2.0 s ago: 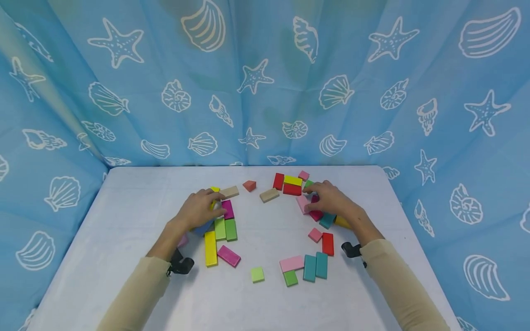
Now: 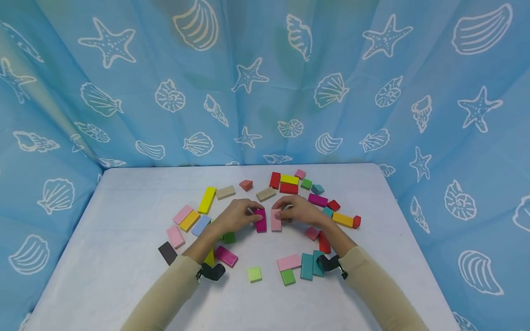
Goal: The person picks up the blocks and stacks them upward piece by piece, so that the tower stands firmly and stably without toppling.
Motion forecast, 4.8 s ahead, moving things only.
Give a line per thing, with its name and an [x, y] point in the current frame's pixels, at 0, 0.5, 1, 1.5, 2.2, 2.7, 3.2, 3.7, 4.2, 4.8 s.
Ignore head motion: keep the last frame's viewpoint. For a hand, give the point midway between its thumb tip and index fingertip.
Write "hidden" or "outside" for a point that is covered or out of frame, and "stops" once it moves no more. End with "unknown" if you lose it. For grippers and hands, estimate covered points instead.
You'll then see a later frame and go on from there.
green rectangular block: [229, 238] [229, 238] [229, 238] [229, 238] [229, 238] [229, 238] [226, 233] [228, 233] [236, 228] [250, 223]
red rectangular block: [289, 188] [289, 188] [289, 188] [289, 188] [289, 188] [289, 188] [287, 189] [287, 192] [286, 201] [285, 222]
left hand: [267, 212] [269, 214] [269, 215] [269, 216] [267, 214] [241, 218] [240, 227] [241, 228] [249, 224] [260, 219]
right hand: [278, 210] [275, 211] [275, 213] [275, 214] [276, 210] [291, 189] [291, 188] [289, 191] [287, 195] [288, 213]

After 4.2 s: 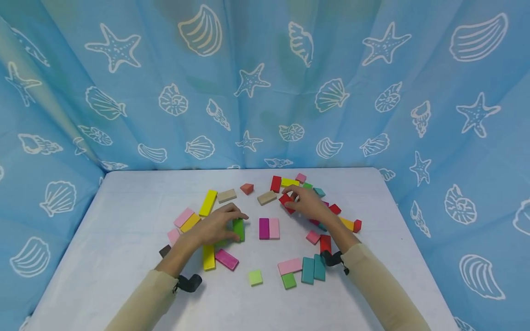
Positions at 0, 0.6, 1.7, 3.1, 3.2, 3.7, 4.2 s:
green rectangular block: [238, 230] [251, 226] [255, 228] stops
red rectangular block: [287, 204] [286, 225] [284, 227] stops
left hand: [250, 227] [260, 222] [263, 225] stops
right hand: [288, 198] [289, 217] [287, 220] [287, 221] [287, 221] [280, 203] [273, 193]

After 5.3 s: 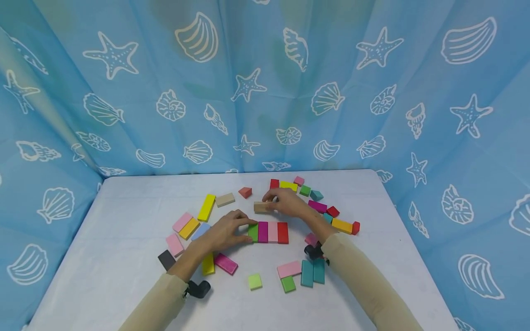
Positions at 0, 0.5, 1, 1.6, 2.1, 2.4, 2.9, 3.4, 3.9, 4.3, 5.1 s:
plain wooden block: [263, 208] [259, 217] stops
magenta rectangular block: [318, 207] [318, 207] [318, 207] [318, 207] [317, 206] [316, 206] [314, 205] [309, 206] [283, 212] [278, 217] [277, 218]
right hand: [269, 204] [266, 212] [264, 213] [265, 213] [286, 208] [309, 205] [315, 206] [309, 205] [283, 208] [277, 212] [277, 215]

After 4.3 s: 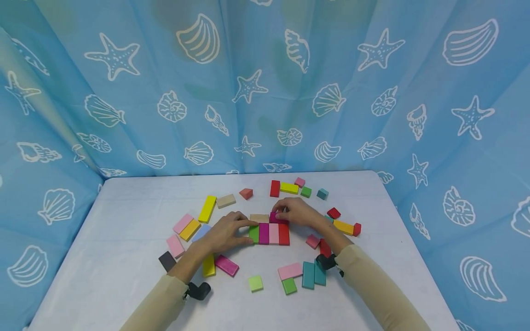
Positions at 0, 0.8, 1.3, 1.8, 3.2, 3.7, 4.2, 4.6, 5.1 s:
pink rectangular block: [290, 271] [290, 271] [290, 271] [290, 271] [265, 255] [259, 250] stops
right hand: [278, 213] [277, 216] [284, 216] [295, 253] [272, 251] [266, 248] stops

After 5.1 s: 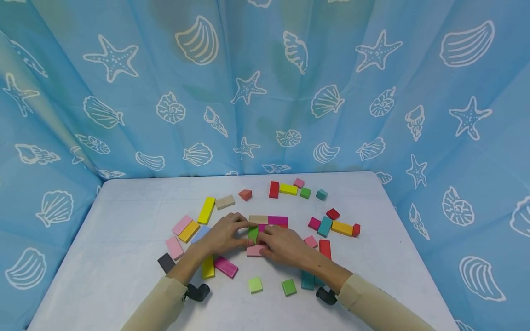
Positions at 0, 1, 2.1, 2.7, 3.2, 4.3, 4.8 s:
teal rectangular block: [325, 227] [325, 227] [325, 227] [325, 227] [327, 229] [284, 253] [280, 253]
right hand: [263, 247] [264, 245] [317, 222] [323, 224] [328, 227] [287, 249] [283, 251]

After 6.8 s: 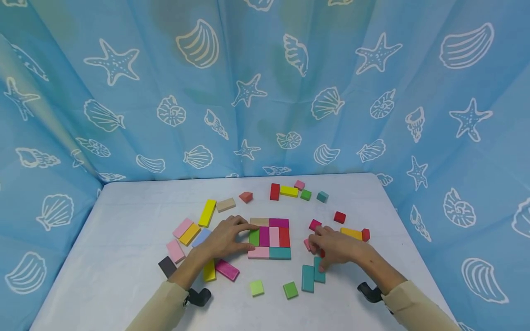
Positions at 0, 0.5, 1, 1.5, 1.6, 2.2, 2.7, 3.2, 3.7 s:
teal rectangular block: [320, 269] [318, 268] [315, 272] [286, 241] [280, 237] [263, 233] stops
right hand: [318, 258] [317, 264] [312, 263] [288, 231] [282, 228] [266, 223] stops

